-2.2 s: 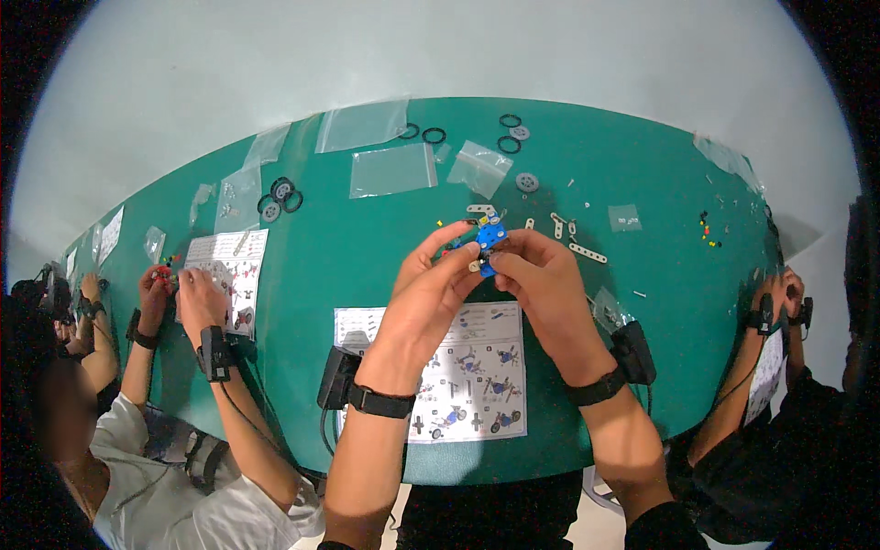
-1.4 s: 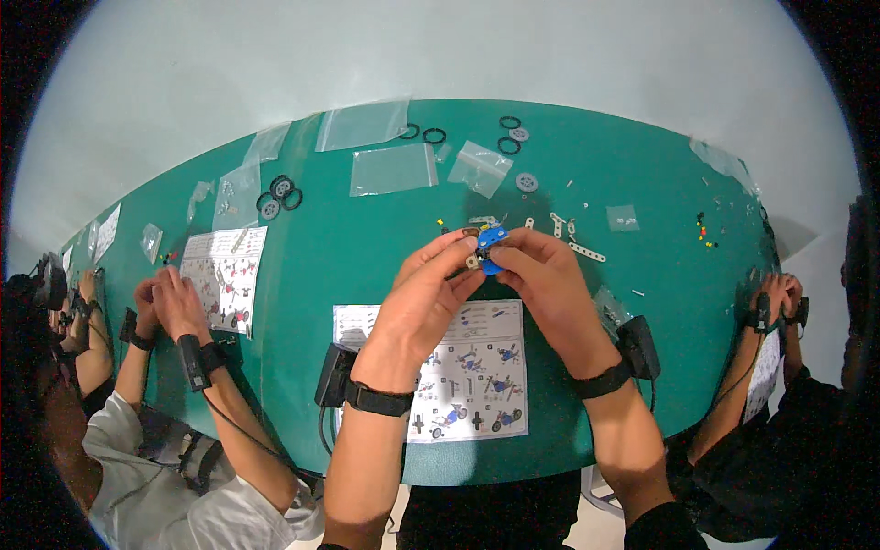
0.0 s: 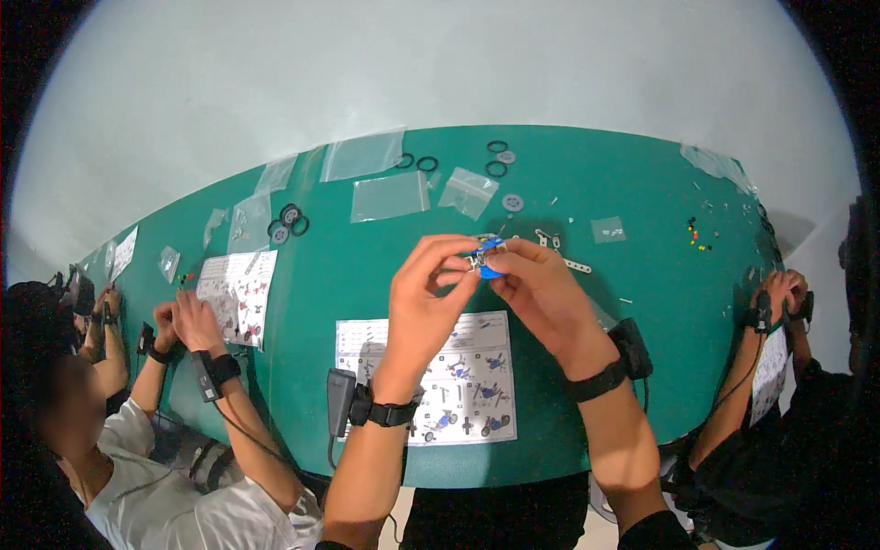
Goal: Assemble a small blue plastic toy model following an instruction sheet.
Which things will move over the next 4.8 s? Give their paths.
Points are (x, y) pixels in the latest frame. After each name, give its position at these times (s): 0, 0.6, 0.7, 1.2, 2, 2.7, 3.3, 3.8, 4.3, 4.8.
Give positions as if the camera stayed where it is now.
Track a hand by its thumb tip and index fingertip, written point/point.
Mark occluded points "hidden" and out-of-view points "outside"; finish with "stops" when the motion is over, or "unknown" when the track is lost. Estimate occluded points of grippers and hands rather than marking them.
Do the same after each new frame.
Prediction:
wide blue plastic side panel: (490, 272) (484, 266) (483, 265) (477, 270) (476, 275) (494, 286) (500, 298) (486, 303) (473, 295) (472, 287)
left hand: (474, 275)/(476, 245) (469, 273)/(465, 244) (470, 273)/(467, 243) (462, 277)/(462, 249) (453, 278)/(457, 241) (471, 291)/(471, 255) (478, 298)/(482, 281) (471, 296)/(469, 279) (467, 296)/(457, 277) (465, 295)/(456, 272)
right hand: (494, 257)/(488, 250) (497, 246)/(482, 246) (500, 247)/(484, 246) (475, 278)/(471, 254) (471, 275)/(470, 254) (483, 290)/(487, 267) (488, 299)/(492, 272) (484, 299)/(493, 271) (475, 296)/(484, 275) (474, 299)/(483, 274)

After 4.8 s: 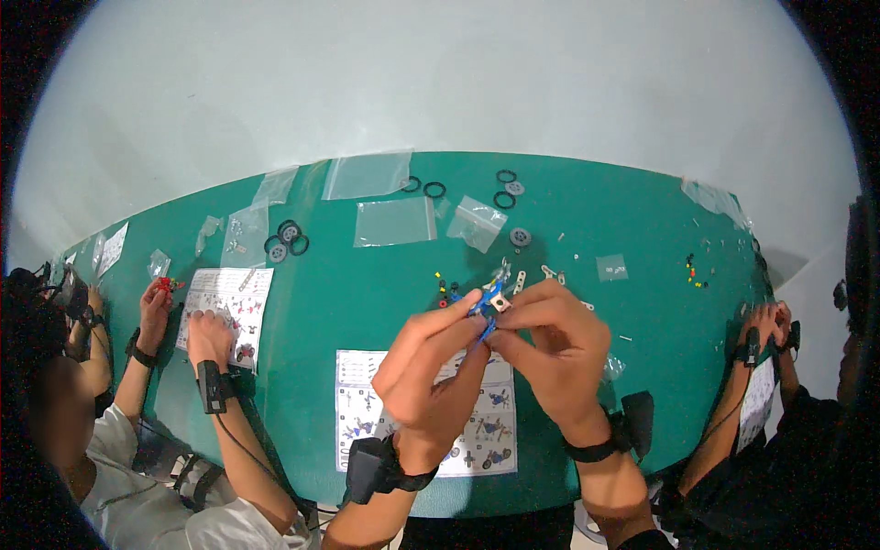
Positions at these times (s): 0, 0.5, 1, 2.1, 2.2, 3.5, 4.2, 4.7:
blue and metal toy model assembly: (491, 297) (486, 288) (486, 293) (487, 295) (486, 295) (485, 283) (407, 260) (390, 254)
wide blue plastic side panel: (488, 330) (489, 328) (496, 328) (496, 329) (495, 329) (494, 310) (450, 301) (454, 300)
left hand: (479, 335)/(475, 316) (476, 330)/(472, 312) (474, 333)/(471, 319) (473, 329)/(473, 317) (473, 329)/(473, 317) (468, 316)/(477, 302) (399, 281)/(397, 273) (385, 270)/(379, 262)
right hand: (489, 341)/(501, 318) (488, 334)/(497, 318) (488, 338)/(499, 322) (493, 334)/(500, 318) (491, 334)/(499, 317) (485, 316)/(478, 314) (514, 309)/(518, 303) (458, 313)/(468, 295)

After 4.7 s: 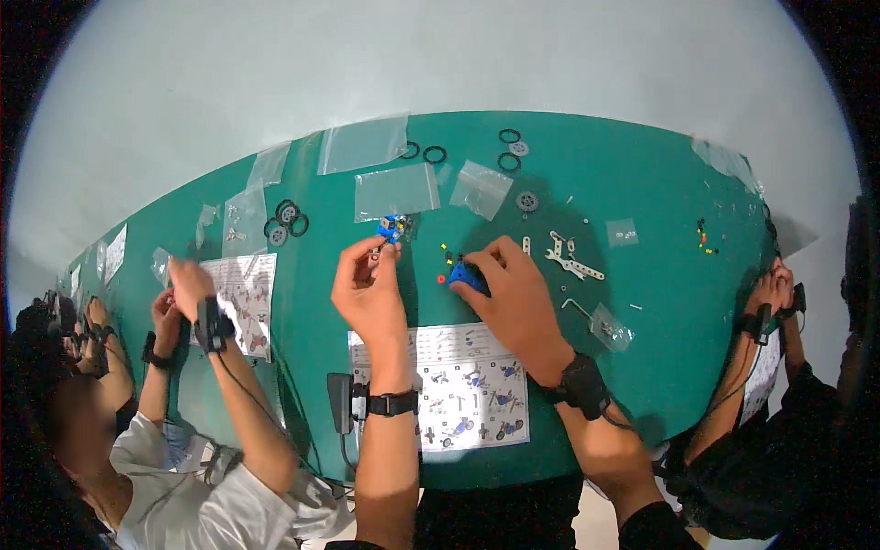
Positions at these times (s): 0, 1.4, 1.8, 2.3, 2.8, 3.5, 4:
blue and metal toy model assembly: (392, 230) (436, 240) (384, 233) (522, 273) (359, 266) (439, 250) (459, 254)
wide blue plastic side panel: (461, 274) (515, 256) stops
left hand: (388, 247)/(381, 239) (428, 258)/(423, 248) (378, 254)/(377, 246) (499, 307)/(510, 292) (375, 290)/(363, 287) (421, 273)/(415, 257) (445, 270)/(444, 253)
right hand: (465, 284)/(475, 266) (519, 295)/(517, 287) (524, 277)/(524, 269) (515, 298)/(515, 285) (371, 332)/(351, 317) (437, 327)/(428, 313) (497, 267)/(503, 257)

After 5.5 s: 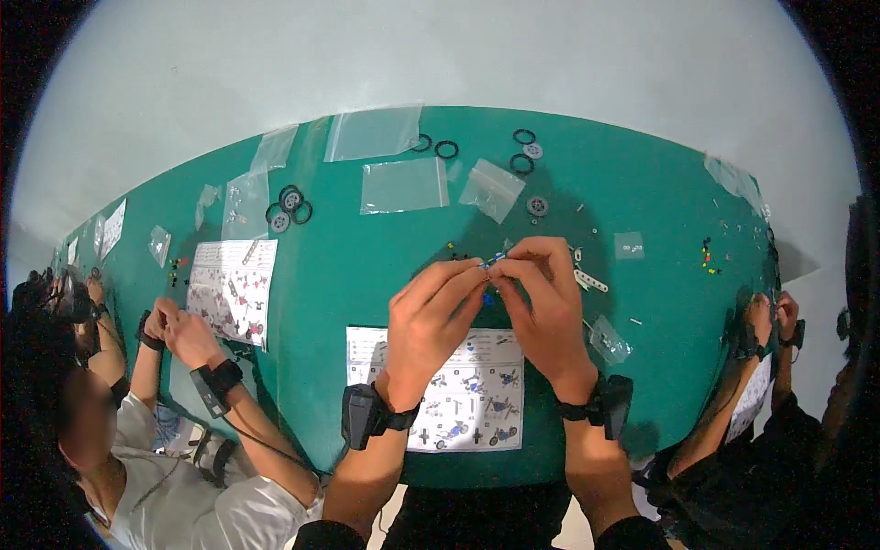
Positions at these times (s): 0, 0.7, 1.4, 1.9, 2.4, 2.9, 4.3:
blue and metal toy model assembly: (492, 263) (487, 263) (470, 254) (454, 244) (445, 238) (451, 238) (434, 232)
left hand: (479, 289)/(481, 270) (476, 292)/(478, 278) (462, 274)/(456, 265) (444, 263)/(435, 255) (438, 257)/(428, 248) (441, 256)/(431, 247) (423, 244)/(417, 240)
right hand: (500, 278)/(503, 267) (496, 284)/(497, 271) (490, 289)/(488, 276) (545, 251)/(541, 248) (495, 302)/(500, 288) (489, 305)/(494, 296) (559, 256)/(558, 249)

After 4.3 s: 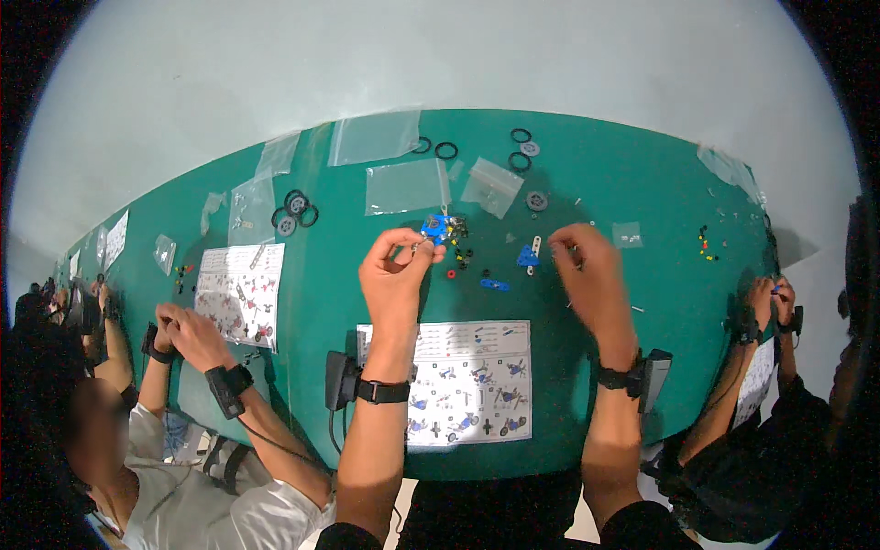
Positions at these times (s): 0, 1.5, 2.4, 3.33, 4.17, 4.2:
blue and metal toy model assembly: (439, 230) (494, 263) (470, 242) (480, 249) (400, 218) (405, 218)
wide blue plastic side panel: (527, 257) (520, 255) (520, 261) (532, 263) (454, 318) (453, 318)
left hand: (428, 241)/(423, 237) (481, 283)/(479, 268) (456, 261)/(448, 255) (463, 263)/(459, 253) (395, 237)/(385, 231) (401, 237)/(391, 230)
right hand: (560, 249)/(559, 242) (526, 262)/(515, 238) (516, 276)/(519, 266) (504, 264)/(508, 256) (450, 323)/(449, 311) (449, 322)/(449, 311)

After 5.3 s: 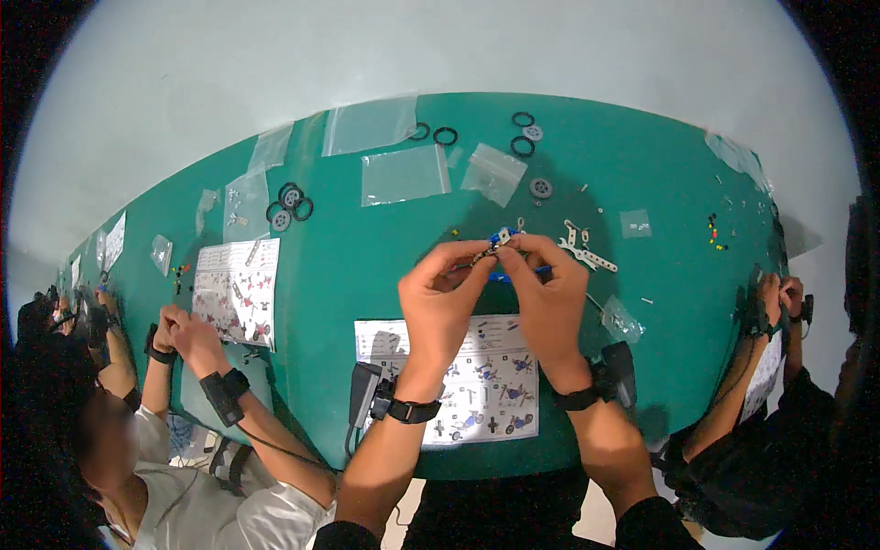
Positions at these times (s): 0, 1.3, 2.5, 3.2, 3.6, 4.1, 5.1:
wide blue plastic side panel: (542, 269) (547, 245) (503, 249) (503, 253) (502, 254) (496, 248) (493, 251)
left hand: (490, 262)/(485, 245) (468, 248)/(462, 235) (488, 259)/(485, 246) (490, 262)/(488, 252) (489, 263)/(487, 253) (482, 260)/(483, 251) (480, 261)/(480, 250)
right hand: (506, 253)/(507, 247) (534, 248)/(527, 237) (516, 257)/(517, 236) (520, 259)/(524, 245) (516, 261)/(523, 250) (506, 258)/(518, 248) (503, 255)/(512, 254)

